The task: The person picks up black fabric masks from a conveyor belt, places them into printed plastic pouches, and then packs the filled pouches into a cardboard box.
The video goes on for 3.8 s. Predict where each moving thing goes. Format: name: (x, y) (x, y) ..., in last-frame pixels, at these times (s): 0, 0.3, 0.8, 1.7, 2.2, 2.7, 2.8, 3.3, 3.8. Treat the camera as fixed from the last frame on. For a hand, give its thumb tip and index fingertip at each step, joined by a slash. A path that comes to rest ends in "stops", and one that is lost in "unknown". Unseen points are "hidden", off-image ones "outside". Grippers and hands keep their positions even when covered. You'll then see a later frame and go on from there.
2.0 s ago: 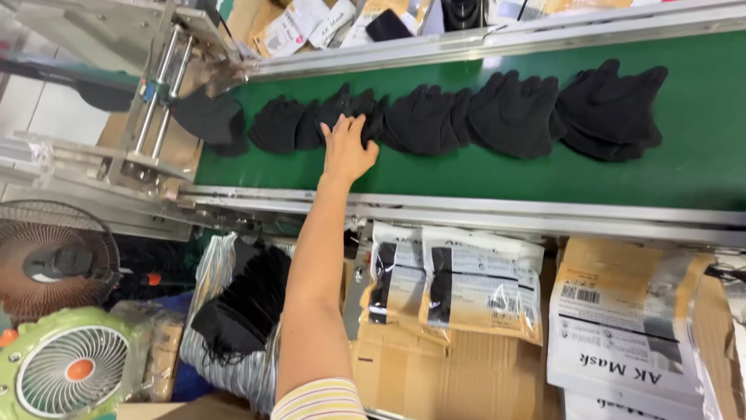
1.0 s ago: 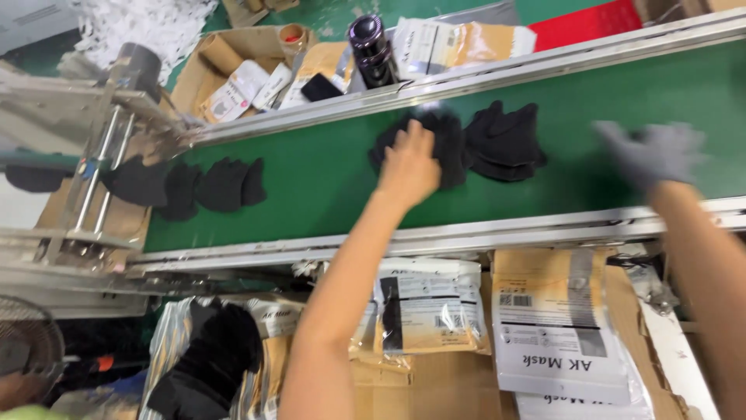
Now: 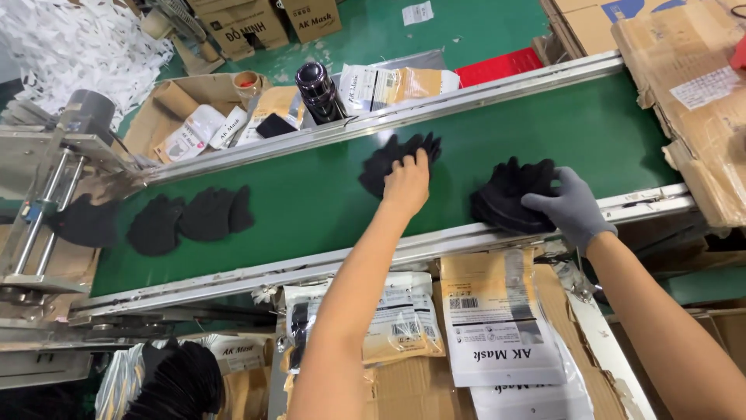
stack of black fabric masks: (511, 196) (457, 214) (498, 300) (524, 299) (546, 347) (577, 342) (595, 322) (484, 408) hidden
printed AK Mask plastic pouch: (494, 317) (494, 317) (494, 317) (494, 317) (466, 316) (472, 344) (485, 354) outside outside
left hand: (421, 178)/(419, 150) (460, 247)/(434, 200) (492, 351)/(477, 260) (499, 365)/(499, 346) (505, 330)/(501, 315) (534, 362)/(533, 332) (546, 386)/(539, 361) outside (428, 370)/(430, 371)
right hand: (527, 195)/(542, 174) (486, 248)/(501, 203) (490, 342)/(511, 263) (527, 333)/(517, 295) (557, 359)/(549, 342) (552, 360)/(540, 338) (568, 348)/(551, 341) outside/(506, 419) (460, 402)/(469, 403)

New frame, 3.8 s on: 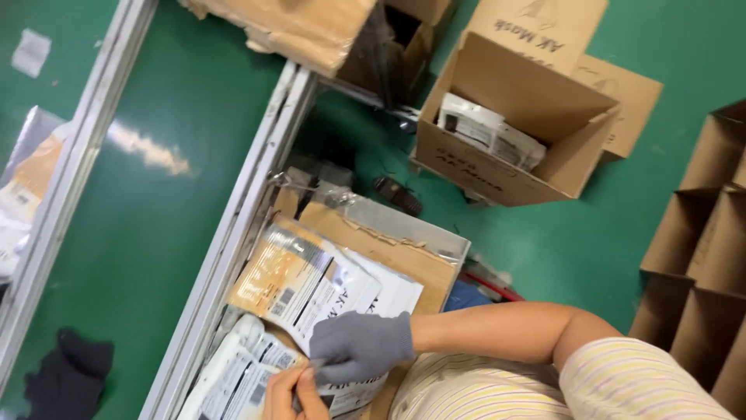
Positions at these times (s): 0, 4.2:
printed AK Mask plastic pouch: (332, 385) outside
left hand: (303, 367)/(303, 367) (66, 347)/(23, 343)
right hand: (321, 381)/(334, 366) (284, 68)/(297, 69)

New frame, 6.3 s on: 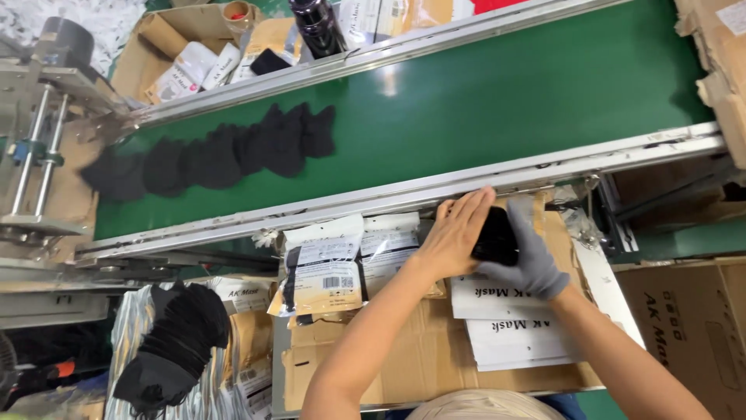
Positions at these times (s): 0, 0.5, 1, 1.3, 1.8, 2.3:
stack of black fabric masks: (494, 236) (516, 250) (523, 239) (549, 279) (577, 269) (529, 360)
printed AK Mask plastic pouch: (499, 274) (499, 274) (499, 274) (466, 261) (499, 252) (474, 361)
left hand: (490, 270)/(488, 193) (502, 283)/(508, 209) (517, 292)/(529, 277) (506, 291)/(506, 285) (528, 286)/(532, 257) (531, 329)/(526, 309)
right hand: (489, 266)/(512, 199) (525, 267)/(516, 229) (540, 273)/(521, 229) (565, 284)/(557, 254) (540, 292)/(534, 270) (520, 387)/(501, 361)

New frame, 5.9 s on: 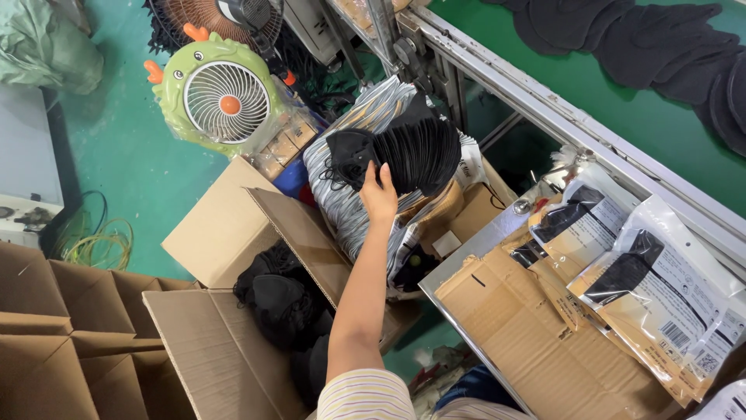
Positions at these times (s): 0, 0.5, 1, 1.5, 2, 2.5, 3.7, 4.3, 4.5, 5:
stack of black fabric masks: (688, 58) (688, 58) (688, 58) outside outside outside (723, 418) outside outside outside
small bunch of black ear-loop masks: (352, 155) (370, 160) outside outside outside outside hidden hidden hidden hidden
left hand: (385, 165)/(369, 160) (372, 167)/(362, 164) outside outside outside outside outside outside outside outside

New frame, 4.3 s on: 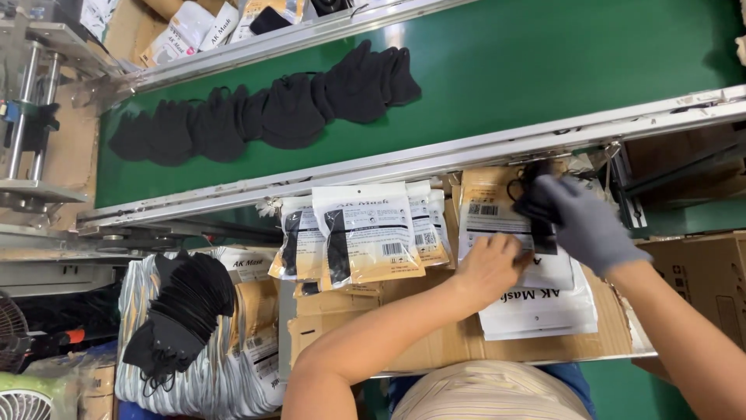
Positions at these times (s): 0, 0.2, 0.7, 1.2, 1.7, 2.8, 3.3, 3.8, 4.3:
stack of black fabric masks: (541, 201) (561, 256) (581, 250) (549, 326) hidden hidden hidden hidden hidden
stack of black fabric masks: (297, 108) (297, 108) (297, 108) (297, 108) (297, 108) (297, 108) (405, 103) (419, 87) (504, 98)
printed AK Mask plastic pouch: (511, 231) (478, 220) (502, 233) (502, 340) (470, 321) (309, 272) stops
left hand: (509, 269)/(517, 254) (507, 262)/(509, 237) (542, 271)/(546, 241) (546, 314)/(546, 298) (508, 291)/(499, 283) (297, 173)/(266, 138) (333, 143)/(318, 110) (368, 104)/(359, 71) (405, 110)/(396, 84)
right hand: (552, 228)/(534, 190) (565, 260)/(553, 230) (559, 269)/(549, 257) (535, 335)/(526, 312) (509, 300)/(499, 280) unknown

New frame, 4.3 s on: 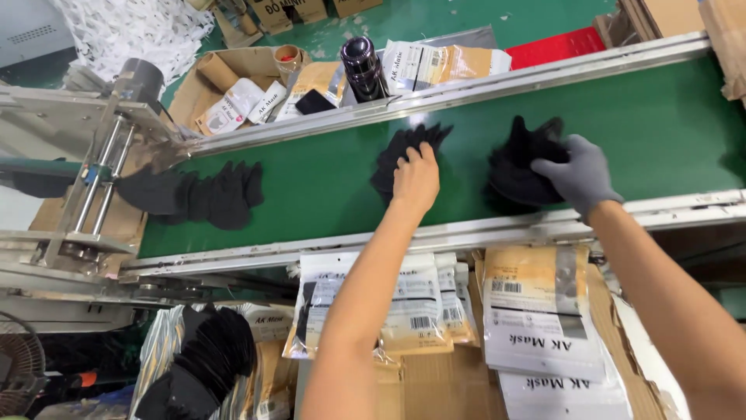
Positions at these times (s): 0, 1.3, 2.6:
stack of black fabric masks: (519, 169) (516, 311) (602, 337)
left hand: (428, 170)/(421, 147) (500, 338)/(508, 258) (551, 363)/(561, 330)
right hand: (532, 163)/(543, 151) (513, 333)/(499, 286) (586, 332)/(573, 322)

